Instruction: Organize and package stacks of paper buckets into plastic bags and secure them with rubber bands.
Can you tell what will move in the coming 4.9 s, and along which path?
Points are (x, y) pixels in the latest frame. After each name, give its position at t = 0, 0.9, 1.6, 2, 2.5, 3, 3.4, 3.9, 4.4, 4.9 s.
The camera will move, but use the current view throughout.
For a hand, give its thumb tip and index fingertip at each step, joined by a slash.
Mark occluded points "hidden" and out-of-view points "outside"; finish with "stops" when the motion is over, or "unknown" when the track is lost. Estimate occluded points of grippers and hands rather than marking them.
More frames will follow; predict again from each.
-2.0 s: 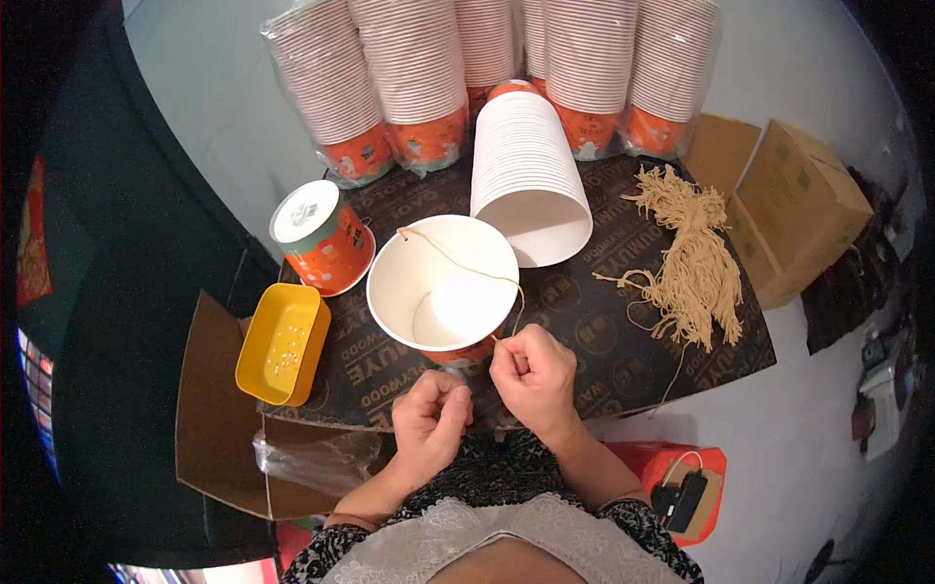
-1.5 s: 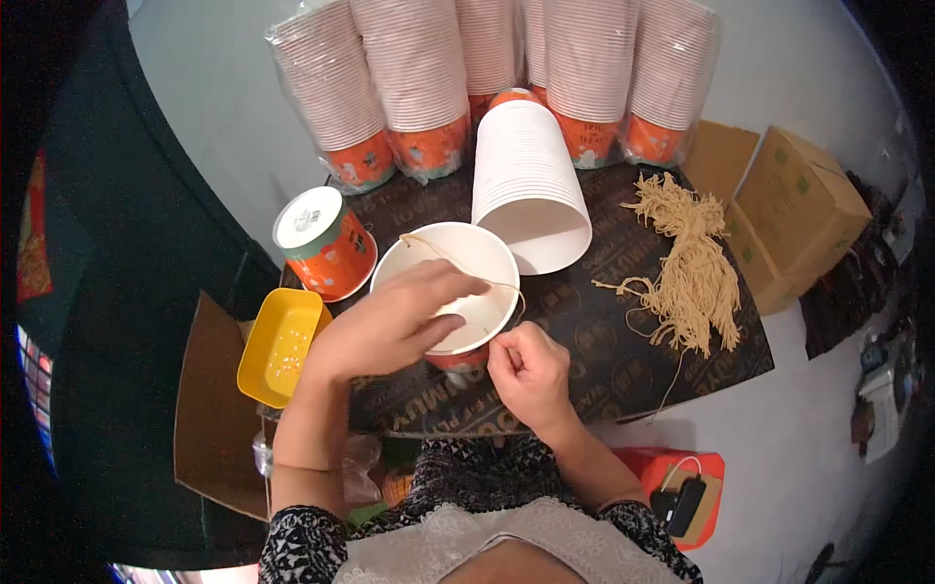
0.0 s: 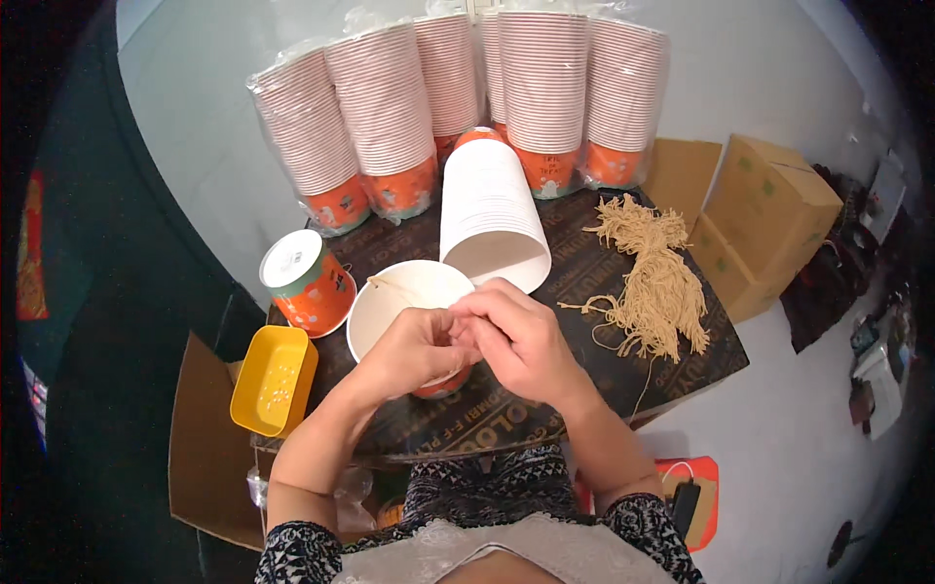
orange paper bucket: (413, 321) (419, 323) (410, 321) (414, 318) (419, 318) (421, 312) (423, 312) (429, 312) stops
piece of tan twine: (400, 292) (398, 289) (391, 300) (398, 296) (400, 287) (408, 285) (414, 288) (440, 312) stops
left hand: (473, 354)/(475, 350) (471, 332)/(463, 334) (463, 332)/(458, 319) (462, 335)/(456, 324) (456, 327)/(449, 328) (446, 325)/(439, 321) (445, 335)/(439, 331) (447, 366)/(444, 360) (451, 363)/(446, 360) (449, 355)/(448, 348)
right hand: (479, 319)/(465, 308) (482, 339)/(485, 333) (477, 333)/(472, 326) (478, 331)/(473, 322) (485, 343)/(488, 341) (478, 347)/(480, 342) (470, 348)/(469, 347) (478, 348)/(481, 345) (468, 362)/(470, 356) (462, 371)/(463, 365)

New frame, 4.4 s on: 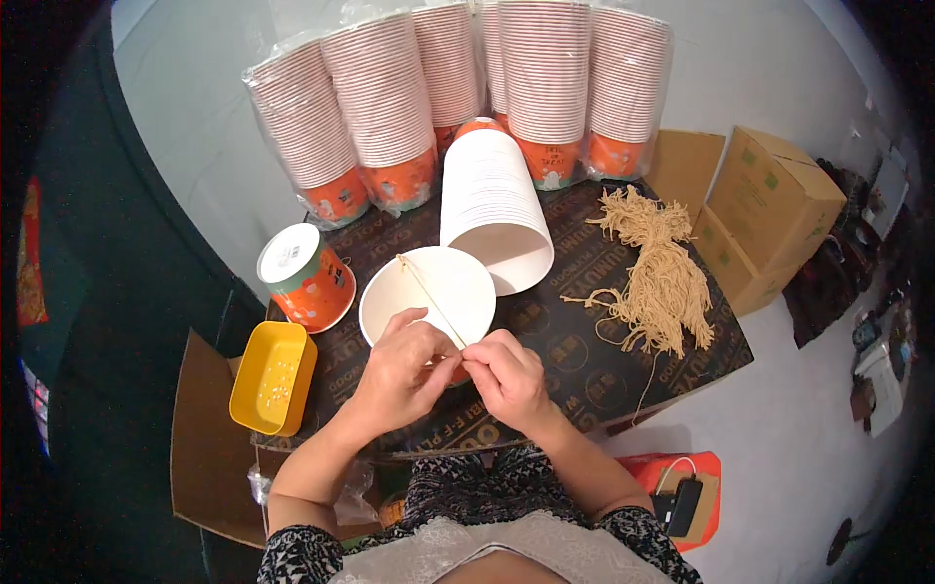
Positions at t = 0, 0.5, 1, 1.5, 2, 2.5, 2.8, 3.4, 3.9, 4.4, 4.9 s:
orange paper bucket: (430, 307) (435, 307) (435, 307) (450, 310) (452, 323) (186, 226) (264, 224) (261, 229) (294, 219) (315, 231) (317, 230)
piece of tan twine: (437, 307) (440, 302) (441, 307) (488, 316) (467, 393) hidden hidden hidden hidden hidden hidden
left hand: (452, 360)/(447, 357) (449, 351)/(449, 344) (454, 368)/(450, 363) (423, 364)/(425, 364) (381, 313)/(375, 321) (224, 213)/(229, 196) (318, 230)/(311, 225) (295, 228)/(289, 232) (334, 230)/(327, 230) (369, 257)/(361, 246) (362, 231)/(305, 204)
right hand: (470, 358)/(472, 352) (464, 368)/(464, 361) (471, 361)/(464, 364) (511, 347)/(514, 350) (497, 391)/(492, 386) (573, 375)/(560, 381) (570, 383)/(560, 387) (570, 382)/(558, 387) (567, 382)/(556, 387) (560, 383)/(550, 385) (560, 328)/(563, 315)

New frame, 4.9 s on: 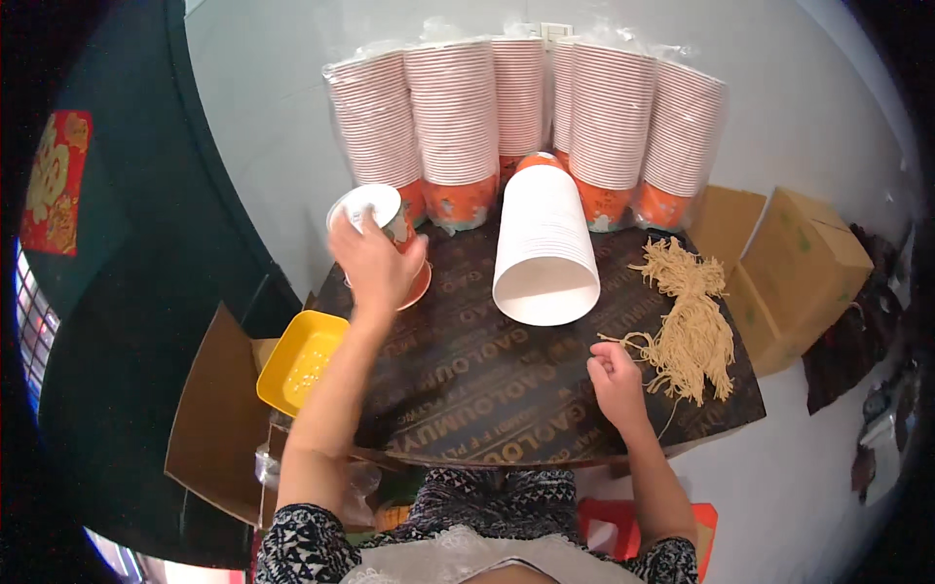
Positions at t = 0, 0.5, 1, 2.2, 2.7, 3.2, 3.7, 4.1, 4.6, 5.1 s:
orange paper bucket: (375, 237) (376, 241) (300, 197) (390, 253) stops
orange paper bucket: (406, 286) (388, 296) (398, 259) hidden hidden hidden hidden hidden hidden hidden
orange paper bucket: hidden hidden hidden (539, 285) (539, 287) (532, 337) (489, 399) (488, 377) (484, 374) (491, 371)
left hand: (415, 244)/(363, 209) (383, 234)/(338, 192) (293, 151)/(281, 177) (451, 259)/(434, 251) (489, 288)/(480, 287) (466, 328)/(466, 322) (481, 429)/(471, 330) (498, 436)/(492, 359) (499, 429)/(496, 400) (507, 428)/(501, 418)
right hand: (589, 362)/(593, 351) (592, 366)/(591, 358) (584, 376)/(584, 368) (579, 341)/(588, 332) (589, 290)/(596, 292) (588, 338)/(598, 352) (554, 350)/(551, 338) (569, 376)/(558, 377) (528, 414)/(521, 403) (512, 432)/(514, 420)

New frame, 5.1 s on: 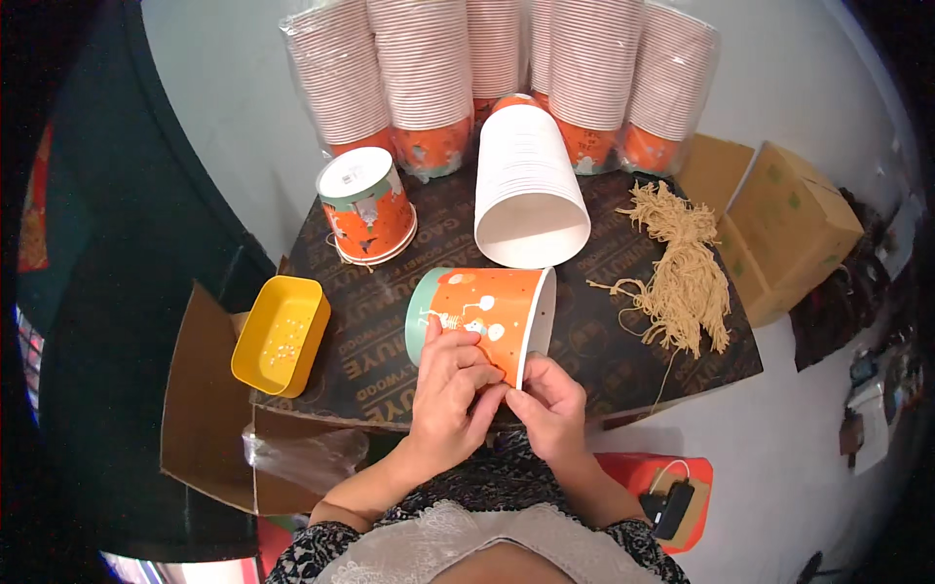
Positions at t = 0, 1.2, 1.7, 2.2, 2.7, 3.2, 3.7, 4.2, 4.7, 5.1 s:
orange paper bucket: (481, 324) (466, 304) (464, 304) (464, 304) (464, 304) (464, 304) (464, 304) (462, 312) (466, 322) (467, 322)
piece of tan twine: (665, 380) (665, 380) (665, 380) (666, 380) (622, 364) (608, 373) (593, 384) (607, 374) stops
left hand: (501, 387)/(495, 376) (263, 335)/(260, 339) (250, 332)/(251, 310) (320, 363)/(332, 353) (513, 454)/(499, 409) (482, 422)/(476, 425) (457, 414)/(445, 435) (439, 375)/(442, 368) (443, 389)/(443, 373) (440, 367)/(448, 352)
right hand: (507, 391)/(508, 378) (496, 374)/(487, 354) (689, 397)/(688, 401) (634, 416)/(637, 418) (536, 403)/(520, 406) (537, 410)/(543, 410) (484, 426)/(489, 426) (506, 404)/(518, 416) (514, 388)/(527, 401) (508, 383)/(520, 395)

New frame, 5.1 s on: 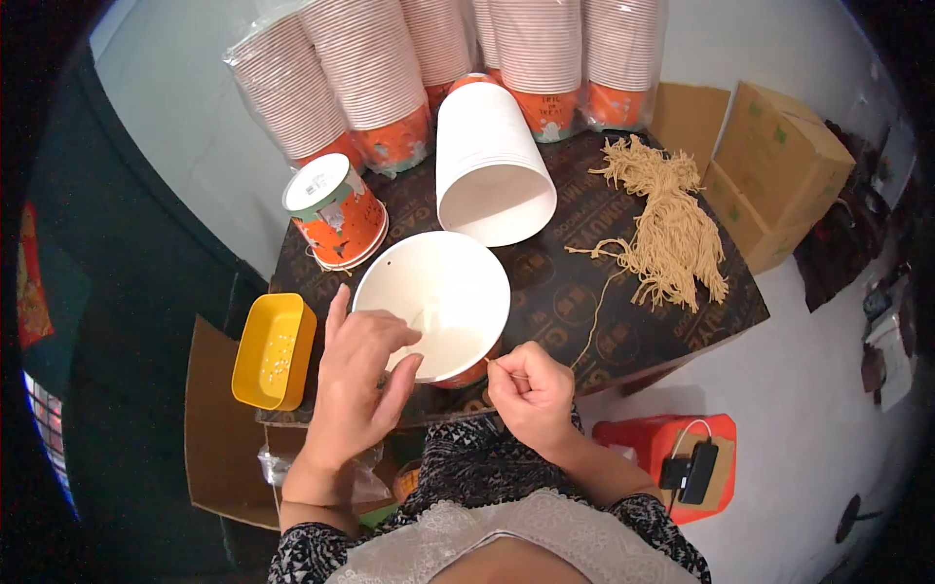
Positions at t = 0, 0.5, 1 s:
orange paper bucket: (434, 310) (431, 305) (415, 293)
left hand: (410, 360)/(413, 343) (468, 356)/(486, 336) (461, 320)/(451, 328)
right hand: (488, 366)/(502, 377) (487, 355)/(497, 366) (480, 331)/(484, 331)

